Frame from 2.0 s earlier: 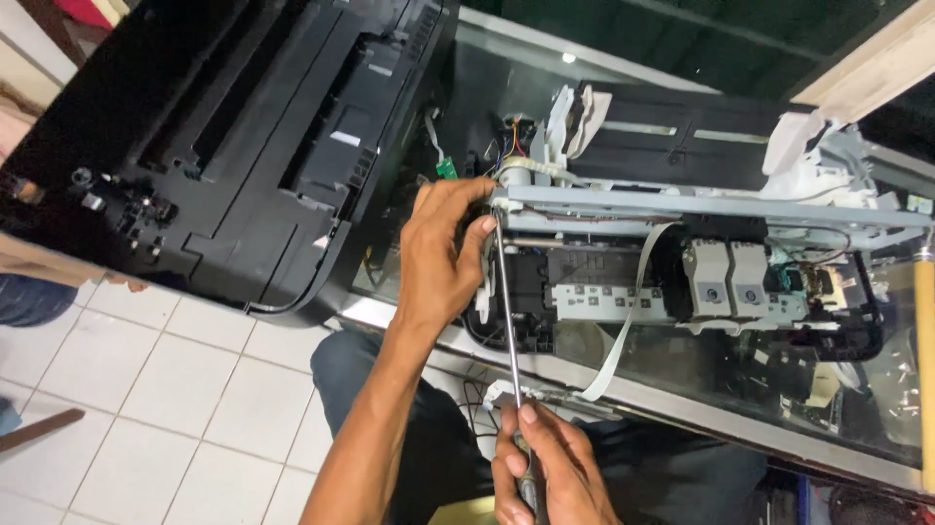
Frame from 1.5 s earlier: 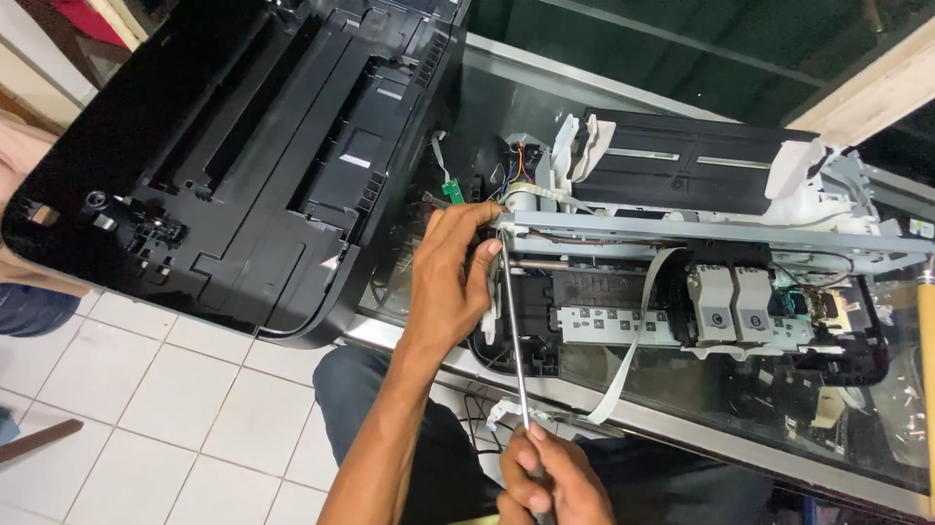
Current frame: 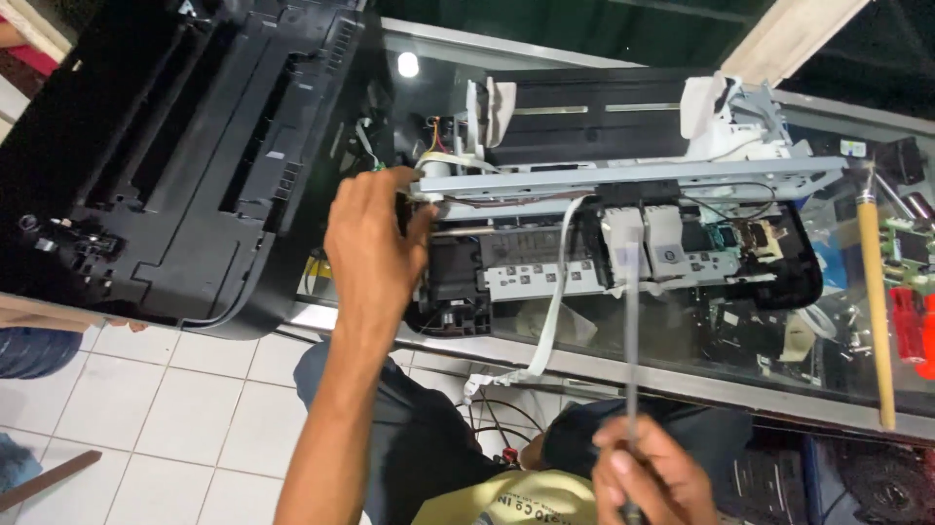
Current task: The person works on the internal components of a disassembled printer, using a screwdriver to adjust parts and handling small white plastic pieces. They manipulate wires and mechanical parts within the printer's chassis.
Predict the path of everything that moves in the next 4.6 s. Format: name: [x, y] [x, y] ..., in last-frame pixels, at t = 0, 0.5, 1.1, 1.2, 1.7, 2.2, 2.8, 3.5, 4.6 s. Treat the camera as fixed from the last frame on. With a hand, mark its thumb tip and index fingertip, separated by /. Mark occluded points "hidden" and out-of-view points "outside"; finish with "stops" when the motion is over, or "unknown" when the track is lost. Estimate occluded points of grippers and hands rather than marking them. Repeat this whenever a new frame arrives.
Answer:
long screwdriver with black handle: [631, 408] [829, 426] [783, 408] [787, 409] [839, 423] [772, 369] [775, 350] [768, 346] [768, 346]
disassembled printer chassis: [611, 201] [617, 205] [615, 205] [612, 204] [629, 207] [627, 200] stops
left hand: [425, 207]/[412, 182] [442, 204]/[416, 179] [465, 190]/[414, 181] [461, 191]/[415, 181] [493, 229]/[449, 195] [772, 398]/[763, 381] [717, 362]/[731, 344] [659, 347]/[695, 331] [711, 347]/[701, 306]
right hand: [614, 455]/[595, 443] [798, 453]/[785, 424] [761, 430]/[746, 409] [763, 430]/[749, 408] [855, 444]/[840, 417] [830, 390]/[789, 354] [805, 354]/[803, 333] [819, 361]/[807, 346] [756, 351]/[780, 333]

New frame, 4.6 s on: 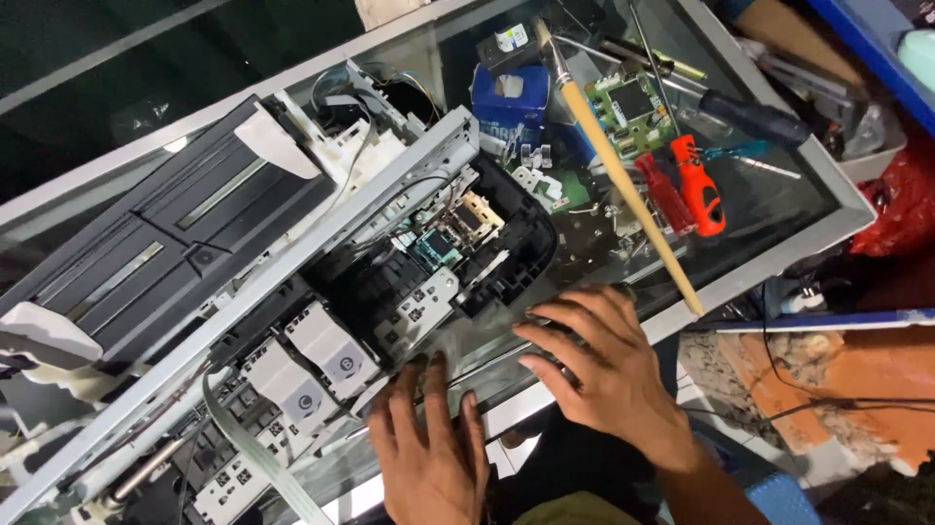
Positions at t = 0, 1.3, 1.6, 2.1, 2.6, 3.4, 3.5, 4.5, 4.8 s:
small white plastic bracket: hidden hidden hidden hidden hidden [516, 159] [515, 157] [523, 141] [519, 134]
left hand: [469, 393]/[437, 354] [485, 394]/[467, 372] [479, 389]/[460, 364] [480, 387]/[462, 357] [477, 377]/[452, 346] [470, 375]/[453, 346] [470, 374]/[454, 345] [471, 381]/[455, 352] [474, 378]/[456, 355]
right hand: [518, 357]/[522, 329] [656, 234]/[649, 212] [559, 206]/[545, 189] [530, 209]/[542, 215] [526, 212]/[536, 215] [533, 185]/[500, 157] [529, 182]/[501, 157] [529, 147]/[523, 124] [524, 139]/[520, 115]

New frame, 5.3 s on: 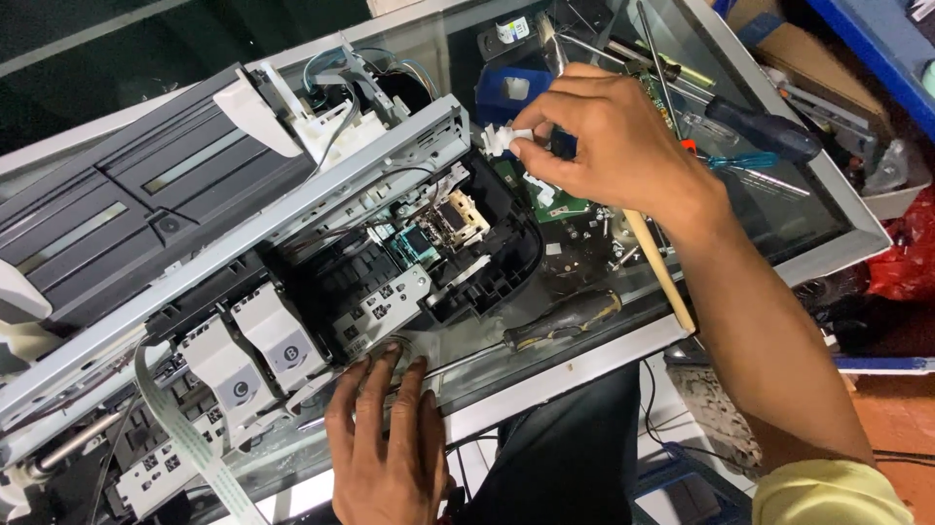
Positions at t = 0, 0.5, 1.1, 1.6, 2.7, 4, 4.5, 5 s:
small white plastic bracket: [504, 139] [502, 140] [468, 192] [463, 201] [478, 149] [467, 197] [477, 189] [535, 127]
left hand: [430, 392]/[417, 363] [431, 391]/[417, 364] [378, 285]/[392, 224] [431, 184]/[441, 193] [377, 92]/[429, 84] [409, 98]/[438, 102] [411, 98]/[438, 104] [401, 102]/[419, 120]
right hand: [512, 147]/[519, 132] [509, 148]/[506, 123] [481, 186]/[483, 195] [477, 183]/[468, 183] [481, 162]/[475, 135] [466, 217]/[458, 192] [484, 198]/[469, 175] [557, 81]/[560, 106]

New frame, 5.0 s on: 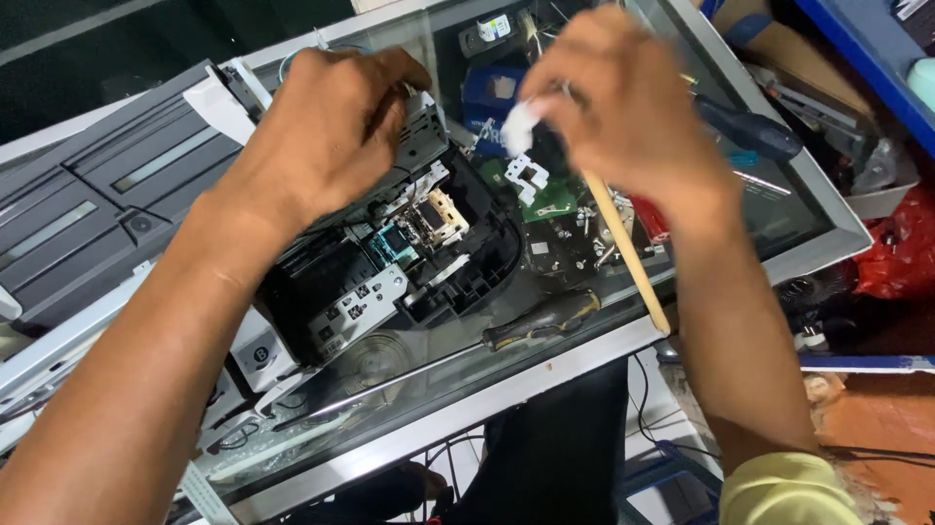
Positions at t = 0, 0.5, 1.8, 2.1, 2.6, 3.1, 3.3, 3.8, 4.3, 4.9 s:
small white plastic bracket: [519, 127] [554, 158] [539, 91] stops
small white plastic clip: hidden hidden [460, 90] [460, 90] [460, 90] [441, 86] [448, 84] [517, 138] [498, 172] [485, 182]
left hand: [381, 101]/[400, 119] [362, 165]/[360, 115] [215, 491]/[186, 466] [226, 469]/[198, 442] [308, 441]/[269, 422] [537, 235]/[515, 202] [534, 238]/[511, 204] [519, 167]/[500, 100] [486, 189]/[472, 172] [463, 194]/[451, 166]
right hand: [538, 80]/[543, 105] [559, 137]/[558, 132] [500, 289]/[502, 193] [493, 309]/[500, 213] [481, 114]/[477, 76] [466, 111]/[473, 99] [463, 96]/[464, 93] [534, 156]/[525, 146] [503, 193]/[498, 150] [496, 180]/[493, 152]

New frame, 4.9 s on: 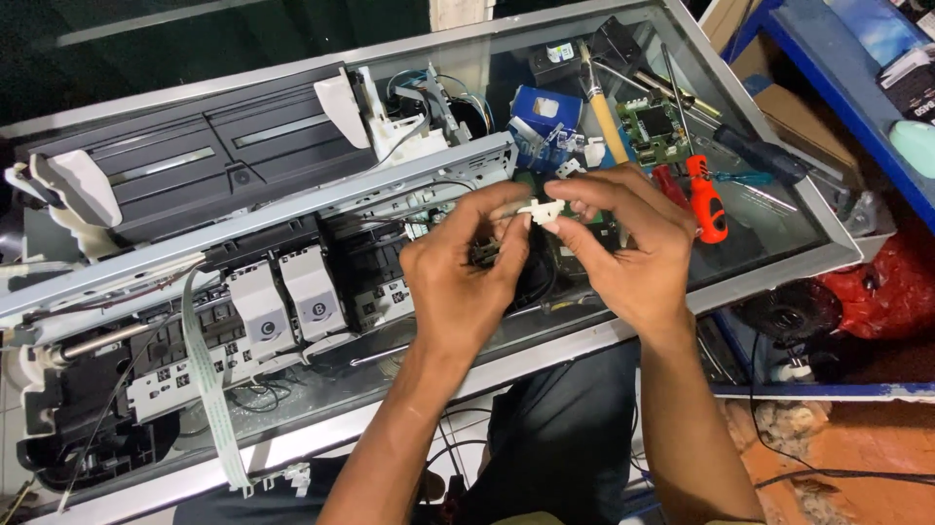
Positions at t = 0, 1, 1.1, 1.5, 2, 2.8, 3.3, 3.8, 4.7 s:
small white plastic clip: [544, 211] [560, 207] [558, 206] [546, 208] [533, 221] [505, 194] [484, 178] [494, 171] [493, 176]
left hand: [523, 216]/[522, 191] [541, 228]/[549, 205] [543, 229]/[547, 211] [545, 231]/[539, 218] [533, 228]/[538, 202] [415, 198]/[423, 177] [391, 184]/[441, 133] [406, 184]/[455, 135] [413, 185]/[468, 129]
right hand: [550, 213]/[556, 189] [568, 207]/[566, 177] [569, 205]/[568, 172] [554, 228]/[560, 187] [535, 223]/[548, 198] [521, 187]/[523, 180] [501, 178]/[505, 176] [510, 170]/[512, 164] [510, 178]/[515, 171]

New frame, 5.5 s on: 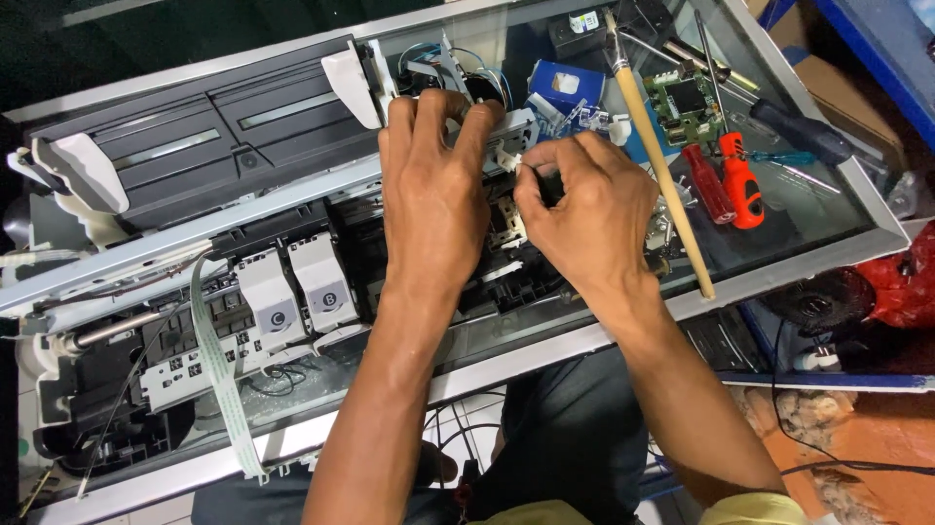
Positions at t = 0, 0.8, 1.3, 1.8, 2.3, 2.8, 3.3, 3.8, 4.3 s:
small white plastic clip: [510, 160] [511, 148] [514, 145] [517, 143] [514, 141] [507, 145] stops
left hand: [433, 168]/[489, 109] [459, 141]/[488, 111] [489, 143]/[486, 106] [476, 145]/[488, 109] [436, 154]/[484, 111] [423, 179]/[481, 107] [419, 169]/[467, 123] [418, 173]/[466, 121] [421, 181]/[466, 123]
right hand: [529, 163]/[534, 160] [531, 144]/[542, 152] [527, 151]/[560, 140] [533, 149]/[537, 137] [521, 148]/[545, 144] [526, 144]/[524, 128] [511, 139]/[513, 140] [513, 156]/[525, 151] [514, 152]/[523, 142]

